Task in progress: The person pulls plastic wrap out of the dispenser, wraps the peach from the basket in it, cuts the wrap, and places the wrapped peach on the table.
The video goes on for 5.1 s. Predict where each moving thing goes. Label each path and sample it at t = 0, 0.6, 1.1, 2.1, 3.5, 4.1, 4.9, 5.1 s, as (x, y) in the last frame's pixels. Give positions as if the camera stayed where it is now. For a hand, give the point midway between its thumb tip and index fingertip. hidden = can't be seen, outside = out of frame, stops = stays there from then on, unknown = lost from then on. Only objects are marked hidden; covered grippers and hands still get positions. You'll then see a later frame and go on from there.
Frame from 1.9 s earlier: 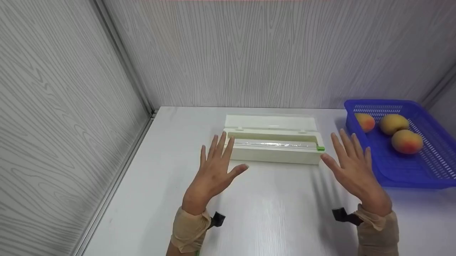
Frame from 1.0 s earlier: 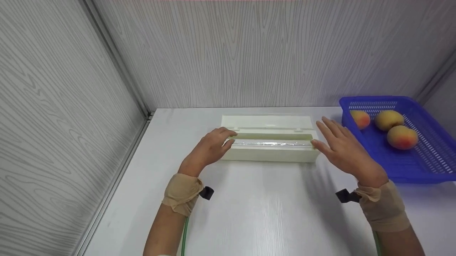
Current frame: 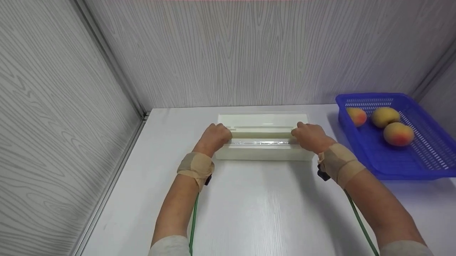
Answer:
left hand: (224, 135) (226, 134) (226, 134) (227, 136) (224, 129) (231, 135) (235, 134) (235, 134)

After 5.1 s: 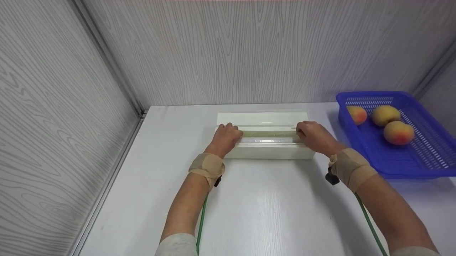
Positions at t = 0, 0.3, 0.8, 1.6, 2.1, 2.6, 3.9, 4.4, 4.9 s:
left hand: (234, 133) (234, 129) (235, 128) (229, 128) (225, 126) (227, 131) (225, 119) (229, 125) (228, 117)
right hand: (297, 130) (297, 131) (297, 129) (298, 124) (299, 123) (299, 124) (300, 123) (302, 120) (303, 116)

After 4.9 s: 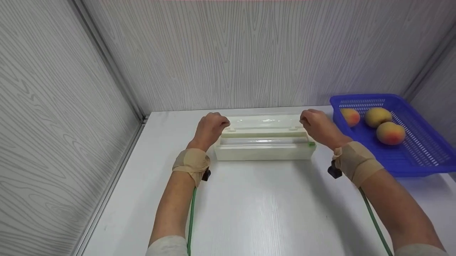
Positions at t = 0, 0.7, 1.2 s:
left hand: (226, 120) (225, 112) (224, 108)
right hand: (298, 118) (300, 112) (302, 107)

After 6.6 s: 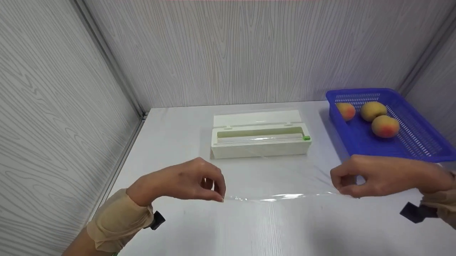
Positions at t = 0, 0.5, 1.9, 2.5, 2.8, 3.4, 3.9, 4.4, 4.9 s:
clear plastic wrap: (272, 171) (271, 192) (269, 199) stops
left hand: (218, 197) (222, 231) (226, 244) (233, 232) (242, 206) (260, 168) (261, 157) (261, 158) (264, 161)
right hand: (337, 190) (329, 231) (322, 245) (320, 196) (328, 167) (365, 125) (384, 103) (388, 98) (388, 104)

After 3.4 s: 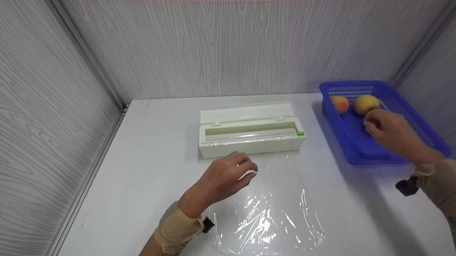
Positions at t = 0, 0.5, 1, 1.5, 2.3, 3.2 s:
left hand: (251, 168) (253, 156) (253, 157) (256, 160) (253, 163) (251, 161)
right hand: (362, 121) (381, 97) (384, 92) (383, 98) (374, 109) (374, 109)

